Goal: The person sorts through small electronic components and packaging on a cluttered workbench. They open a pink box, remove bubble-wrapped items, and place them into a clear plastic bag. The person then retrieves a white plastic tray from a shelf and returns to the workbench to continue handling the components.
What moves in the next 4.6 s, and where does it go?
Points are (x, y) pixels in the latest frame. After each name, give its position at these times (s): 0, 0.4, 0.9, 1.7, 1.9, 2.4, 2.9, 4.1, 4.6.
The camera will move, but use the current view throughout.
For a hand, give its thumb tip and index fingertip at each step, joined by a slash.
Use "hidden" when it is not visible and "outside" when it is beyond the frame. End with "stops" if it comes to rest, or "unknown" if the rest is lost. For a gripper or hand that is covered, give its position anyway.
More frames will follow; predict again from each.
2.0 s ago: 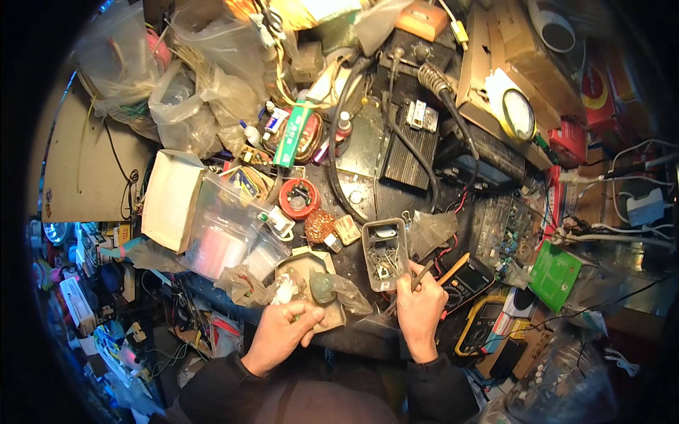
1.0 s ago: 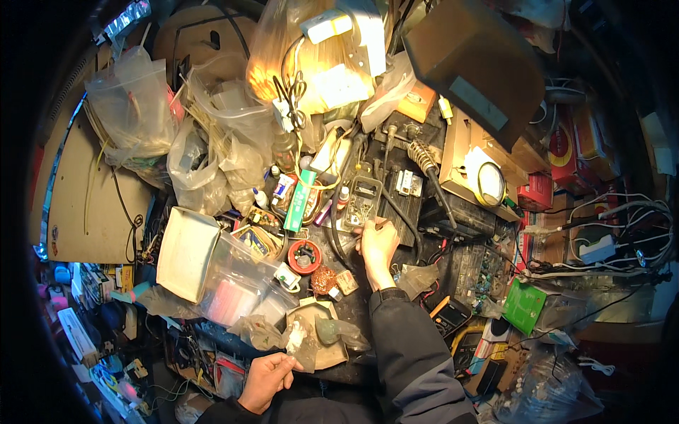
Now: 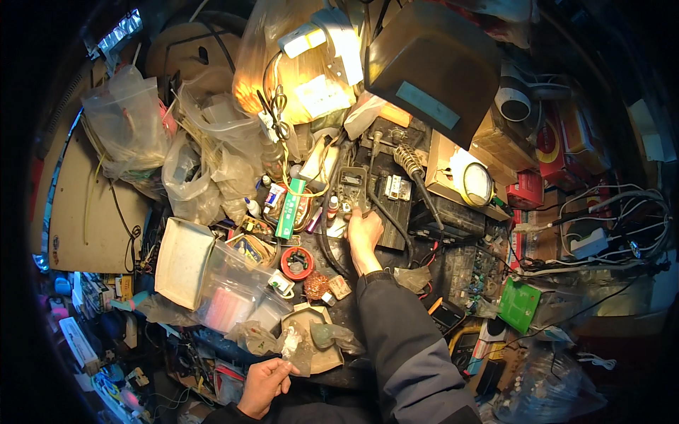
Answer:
metal tweezers: hidden (354, 242) hidden hidden hidden hidden (357, 267) hidden hidden
small purple bottle: (315, 219) (315, 219) (315, 219) (331, 218) (328, 240) (317, 322) (293, 252) hidden (312, 207)
left hand: (289, 363)/(297, 373) (290, 361)/(299, 370) (285, 353)/(304, 363) (266, 360)/(285, 369) (265, 358)/(285, 368) (279, 305)/(292, 300) (293, 232)/(297, 236) (312, 210)/(310, 202) (265, 264)/(291, 268)
right hand: (357, 207)/(356, 217) (362, 223)/(357, 225) (320, 249)/(318, 232) (325, 239)/(328, 240) (320, 243)/(326, 237) (330, 338)/(329, 321) (336, 269)/(334, 260) (349, 207)/(337, 208) (352, 222)/(347, 226)

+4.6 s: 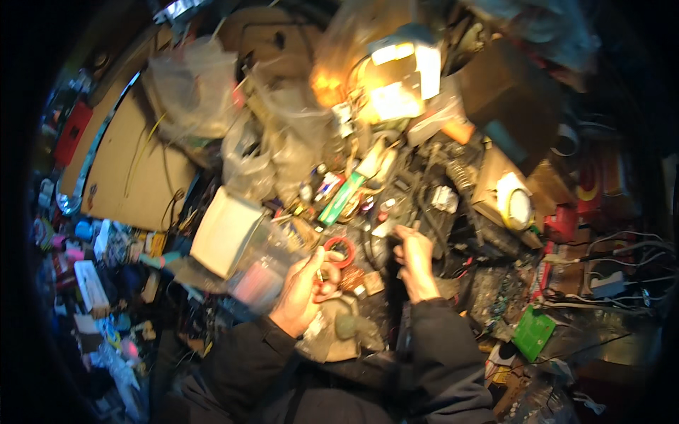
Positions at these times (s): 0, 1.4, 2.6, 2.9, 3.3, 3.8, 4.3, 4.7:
clear bag with white parts: (315, 337) (315, 337) (318, 340) (322, 342) (320, 337) (322, 338) (336, 353) (351, 339)
crumpled clear bag of components: (280, 315) (280, 315) (280, 315) (280, 315) (280, 315) (282, 332) (290, 336) (326, 346)
left hand: (316, 250)/(339, 259) (298, 361)/(313, 367) (304, 361)/(301, 352) (317, 355)/(315, 347) (285, 343)/(281, 332) (263, 328)/(269, 323) (281, 348)/(280, 346) (329, 364)/(327, 354)
right hand: (400, 226)/(394, 229) (376, 347)/(378, 344) (330, 360)/(336, 359) (328, 371)/(339, 350) (338, 358)/(335, 351) (339, 359)/(340, 341) (343, 356)/(348, 357) (335, 350)/(337, 338)

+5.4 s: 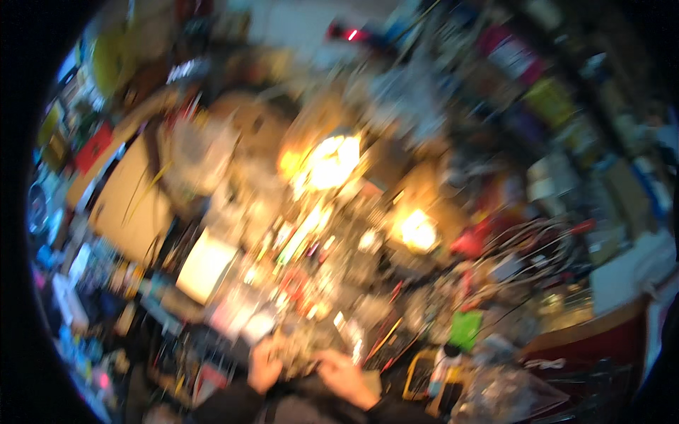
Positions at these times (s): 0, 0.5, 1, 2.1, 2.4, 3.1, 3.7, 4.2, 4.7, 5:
left hand: (276, 358)/(288, 347) (278, 350)/(279, 342) (274, 367)/(276, 356) (244, 399)/(245, 397) (255, 403)/(257, 399) outside outside unknown
right hand: (322, 365)/(314, 357) (343, 383)/(334, 378) (352, 393)/(355, 395) outside outside outside unknown

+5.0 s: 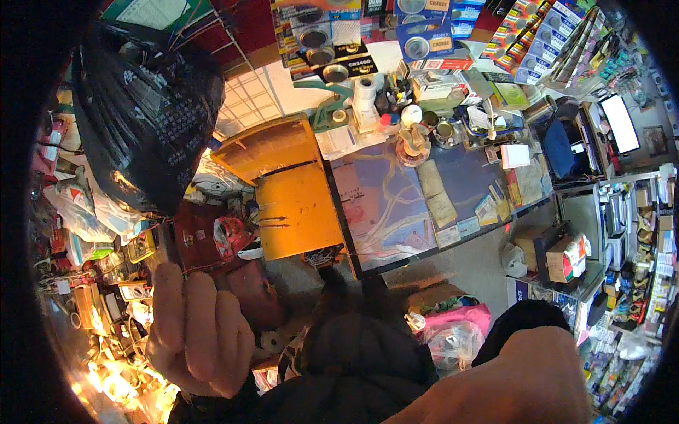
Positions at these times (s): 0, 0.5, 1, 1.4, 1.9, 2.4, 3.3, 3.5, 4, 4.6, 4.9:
white tissue: hidden hidden hidden hidden (400, 219) (178, 285) hidden hidden hidden hidden hidden
left hand: (150, 322)/(164, 332) (221, 296)/(229, 306) (249, 295)/(257, 299) (239, 290)/(247, 291) (297, 298)/(300, 293) (250, 314)/(249, 309) (217, 381)/(217, 381) (225, 373)/(225, 374) (232, 371)/(233, 372) (224, 374)/(225, 375) (222, 372)/(223, 373)

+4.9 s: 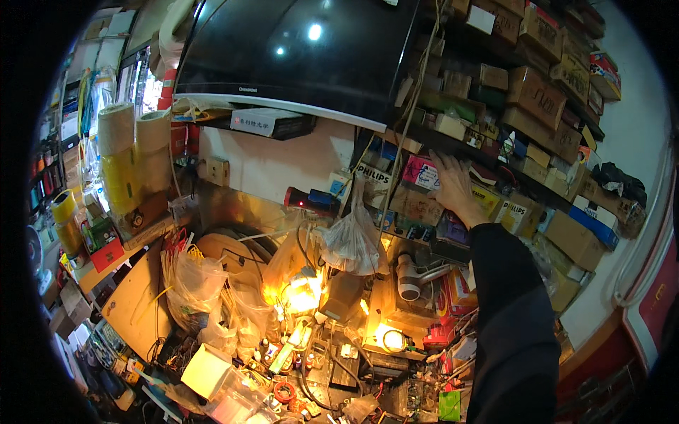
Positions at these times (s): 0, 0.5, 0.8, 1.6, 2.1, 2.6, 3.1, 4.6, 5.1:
pink cardboard box: (423, 174) (423, 174) (429, 176) (437, 184) (436, 193) (405, 353) outside outside outside
left hand: outside (312, 406)/(313, 396) (417, 228)/(408, 221) (419, 150)/(422, 171) (399, 170)/(412, 182) (335, 340)/(350, 331) outside outside outside
right hand: (430, 194)/(433, 151) (460, 172)/(457, 164) (454, 171)/(451, 168) (459, 183)/(453, 174) (464, 189)/(458, 186) (485, 321)/(467, 301) outside outside outside

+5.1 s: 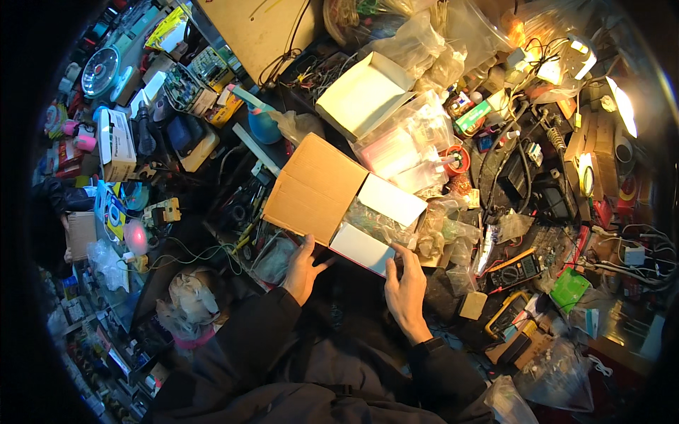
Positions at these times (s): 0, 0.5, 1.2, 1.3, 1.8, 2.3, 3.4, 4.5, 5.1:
small clear plastic packet: hidden hidden (404, 242) (412, 252) (419, 251) (426, 258) (392, 216) (320, 335) hidden
left hand: (311, 234)/(322, 230) (333, 260)/(327, 242) (358, 204)/(384, 182) (361, 201)/(387, 182) (381, 165)/(391, 154) (414, 219)/(408, 202) (390, 220)/(387, 222) (318, 334)/(319, 335) (301, 301)/(289, 307)
right hand: (391, 260)/(397, 245) (382, 280)/(379, 268) (402, 254)/(411, 234) (407, 253)/(414, 234) (416, 261)/(425, 237) (436, 249)/(425, 246) (454, 266)/(451, 254) (320, 333)/(318, 327) (348, 268)/(347, 265)

